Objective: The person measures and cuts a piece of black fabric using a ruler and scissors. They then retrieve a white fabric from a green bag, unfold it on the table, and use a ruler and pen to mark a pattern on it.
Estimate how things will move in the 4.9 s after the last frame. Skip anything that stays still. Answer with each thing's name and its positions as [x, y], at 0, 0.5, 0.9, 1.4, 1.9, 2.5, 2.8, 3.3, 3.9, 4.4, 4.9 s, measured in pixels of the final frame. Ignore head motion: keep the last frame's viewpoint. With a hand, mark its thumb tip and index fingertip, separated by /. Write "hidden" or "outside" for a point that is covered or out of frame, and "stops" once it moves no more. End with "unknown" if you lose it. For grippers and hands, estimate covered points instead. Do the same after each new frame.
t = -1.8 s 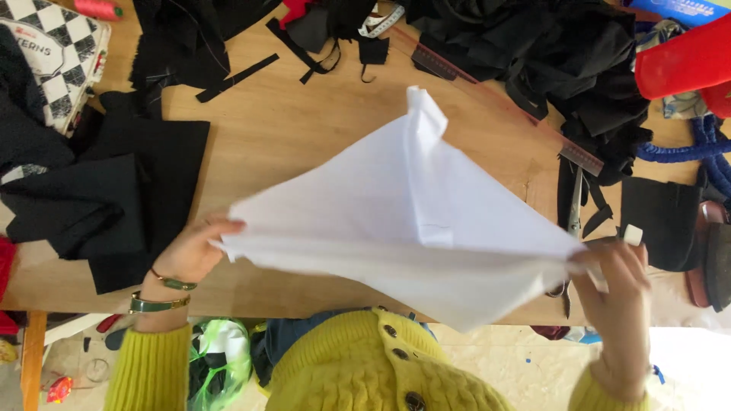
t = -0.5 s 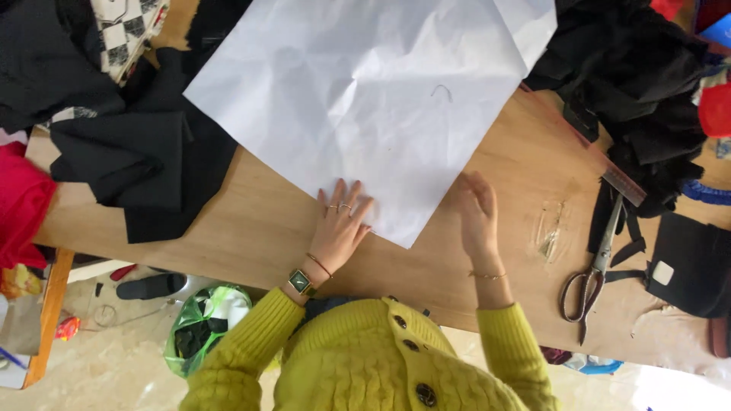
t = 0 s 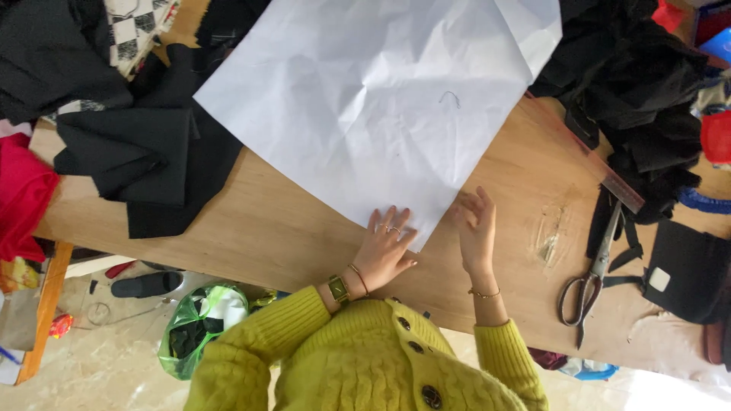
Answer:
white fabric sheet: [383, 97] [390, 107] [441, 140] [442, 156] [460, 145] [438, 134] [400, 282] stops
wooden drawer: hidden hidden hidden hidden hidden hidden hidden hidden [249, 295] [254, 263] [230, 282]
left hand: [414, 260]/[416, 232] [387, 237]/[389, 218] [388, 250]/[395, 234] [320, 199]/[319, 173] [364, 191]/[360, 163] [329, 143]/[316, 110] [329, 237]/[311, 208] [301, 244]/[279, 232] [278, 296]/[259, 286] [275, 272]/[269, 272] [264, 309]/[255, 307]
right hand: [452, 212]/[479, 187] [445, 226]/[463, 202] [526, 240]/[545, 230] [359, 235]/[363, 215] [438, 202]/[449, 185] [454, 193]/[467, 174] [471, 228]/[485, 212] [378, 269]/[371, 258] [356, 295]/[356, 280] [410, 298]/[418, 284] [405, 304]/[419, 287]

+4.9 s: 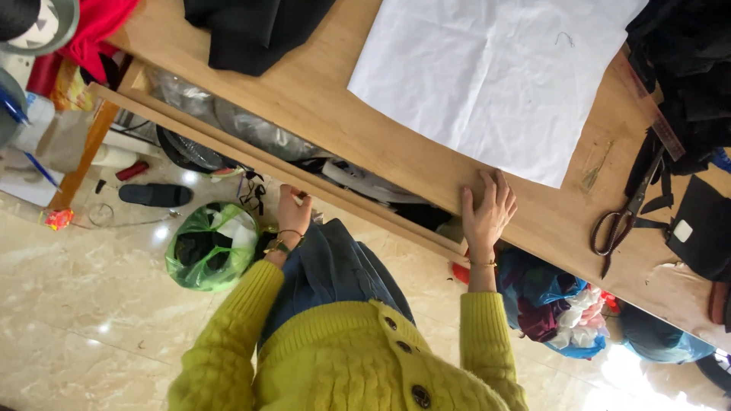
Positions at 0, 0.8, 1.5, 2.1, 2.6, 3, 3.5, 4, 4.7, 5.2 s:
wooden drawer: [280, 160] [282, 191] stops
curved cream pattern strip: hidden [332, 233] [504, 221] [480, 203] [357, 222] stops
curved cream pattern strip: hidden [368, 176] [368, 176] [368, 176] [368, 176] [366, 181] [390, 231] [368, 224] [380, 222] [476, 151]
left hand: [305, 197]/[298, 193] [279, 244]/[264, 232] [279, 244]/[274, 242] [279, 254]/[264, 253] [292, 266]/[275, 257] [288, 265]/[274, 260] [375, 259]/[381, 237] [363, 229]/[366, 220] [300, 232]/[269, 217] [279, 218]/[259, 224]
right hand: [465, 189]/[481, 174] [374, 257]/[372, 249] [494, 251]/[496, 248] [470, 254]/[472, 250] [398, 203]/[396, 192] [395, 197]/[398, 198] [445, 254]/[441, 255] [440, 253]/[435, 255] [425, 244]/[424, 240] [496, 186]/[508, 180]

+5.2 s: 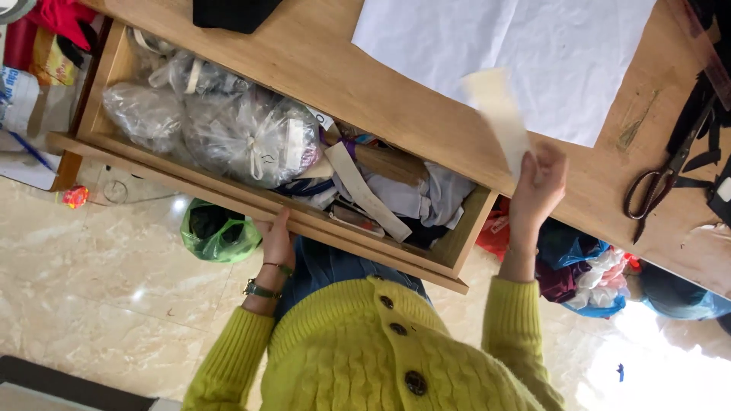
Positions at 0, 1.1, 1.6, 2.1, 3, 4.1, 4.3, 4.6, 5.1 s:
white fabric sheet: [508, 55] [508, 55] [508, 55] [508, 55] [508, 55] [466, 11] [457, 19] [452, 24] [466, 37]
wooden drawer: [286, 166] [286, 159] [294, 115] [317, 120] hidden hidden hidden hidden hidden
curved cream pattern strip: [503, 120] [502, 102] [502, 102] [502, 102] [511, 73] [649, 120] [651, 116] stops
silver thread snips: hidden [385, 157] [408, 109] [327, 105] outside outside stops
left hand: [286, 199]/[266, 204] [291, 185]/[280, 195] [314, 117]/[309, 128] [314, 103]/[321, 97] outside outside [326, 17]/[314, 24] [327, 19]/[311, 16] [331, 66]/[325, 77]
right hand: [524, 157]/[537, 151] [398, 147]/[398, 147] [426, 108]/[428, 106] [347, 148]/[333, 126] [497, 115]/[518, 91] [640, 117]/[658, 117] [632, 112]/[673, 101] [587, 81]/[620, 65] [583, 105]/[591, 103]

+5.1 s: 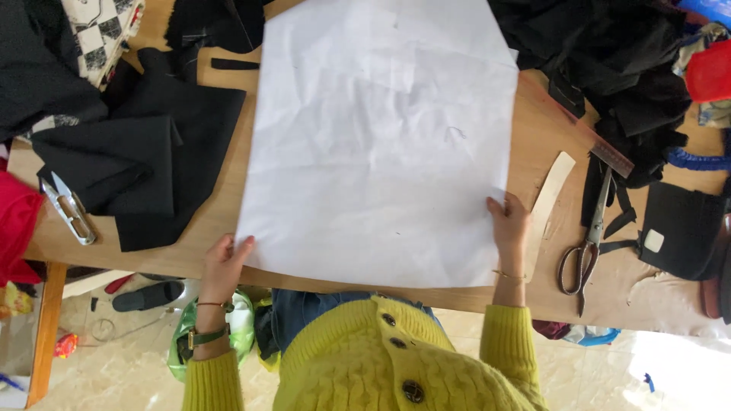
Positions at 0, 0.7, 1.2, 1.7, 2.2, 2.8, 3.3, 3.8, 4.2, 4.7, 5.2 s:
white fabric sheet: [383, 146] [398, 200] [395, 215] [245, 36] [419, 110] [413, 114] [411, 120] [401, 127] [424, 133] [448, 139] [454, 141]
small angular black fabric scrap: hidden hidden hidden [351, 199] hidden hidden [243, 203] [229, 200] stops
left hand: [251, 240]/[249, 248] [242, 323]/[259, 309] [214, 165]/[236, 139] unknown
right hand: [490, 202]/[497, 197] [598, 236]/[585, 211] [608, 220]/[601, 199] [623, 171]/[616, 164] [535, 174]/[536, 171] [365, 251]/[370, 200] [356, 229]/[339, 214] [352, 235]/[351, 208] [421, 196]/[402, 180] [507, 206]/[486, 190] [505, 195]/[501, 195]

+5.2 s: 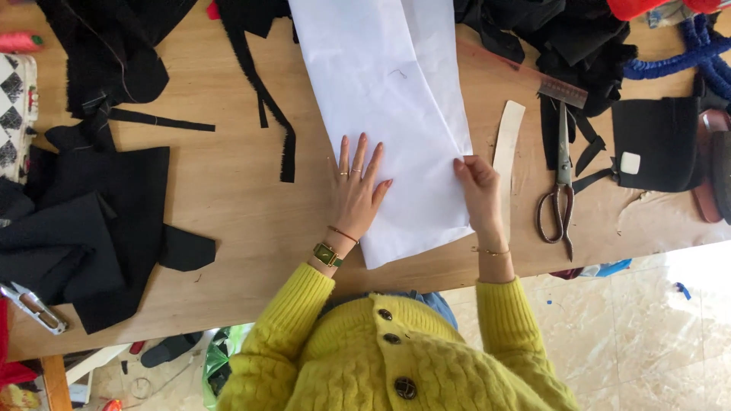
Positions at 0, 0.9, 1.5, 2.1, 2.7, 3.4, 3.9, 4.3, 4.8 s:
white fabric sheet: [388, 126] [407, 129] [407, 127] [386, 115] [386, 109] [373, 122] [371, 132] stops
long clear red ruler: [514, 69] [514, 69] [514, 69] [514, 69] [507, 66] [587, 108] [471, 222] [469, 221] [464, 222]
left hand: [390, 178]/[384, 145] [389, 169]/[383, 135] [389, 168]/[385, 133] [349, 140]/[343, 102] [403, 187]/[402, 151] [395, 233]/[393, 197] [359, 271]/[365, 259] [347, 255]/[339, 231] [347, 256]/[337, 230]
right hand: [456, 164]/[453, 166] [477, 180]/[479, 183] [460, 106]/[465, 105] [498, 96]/[510, 79] [488, 75]/[504, 53] [658, 193]/[655, 223] [516, 217]/[542, 229] [507, 219]/[528, 218] [507, 218]/[528, 218]

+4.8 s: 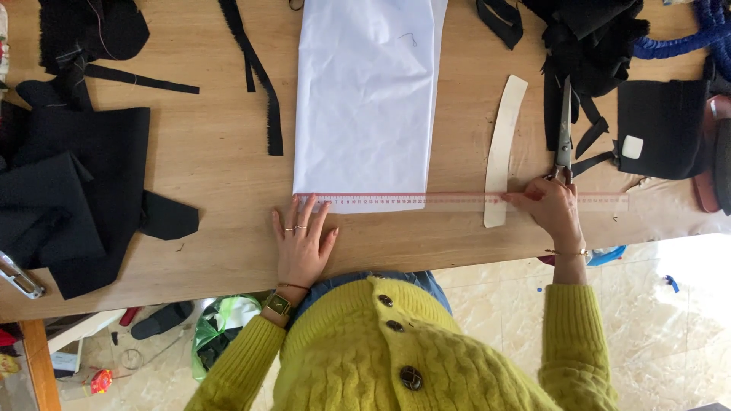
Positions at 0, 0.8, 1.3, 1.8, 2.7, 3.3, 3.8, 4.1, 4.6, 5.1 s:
white fabric sheet: [365, 100] [365, 100] [368, 67] [370, 68] [371, 43] [292, 118] [292, 124] stops
curved cream pattern strip: [500, 151] [500, 151] [500, 151] [500, 151] [500, 151] [500, 151] [500, 151] [500, 151] [519, 143] [514, 117]
long clear red ruler: [459, 202] [540, 77] stops
left hand: [336, 231]/[327, 204] [334, 225]/[308, 192] [335, 224]/[305, 191] [334, 221]/[313, 189] [342, 43]/[330, 2] [315, 190]/[274, 189] [366, 185]/[354, 163] [432, 195]/[443, 159] [436, 198]/[446, 164] [476, 172]/[471, 161]
right hand: [503, 199]/[525, 200] [538, 101]/[551, 90] [435, 37]/[439, 38] [438, 45]/[450, 34] [382, 97]/[392, 59] [349, 98]/[327, 64] [396, 180]/[401, 146] [491, 194]/[509, 173] [481, 203]/[507, 190] [497, 164]/[488, 156]

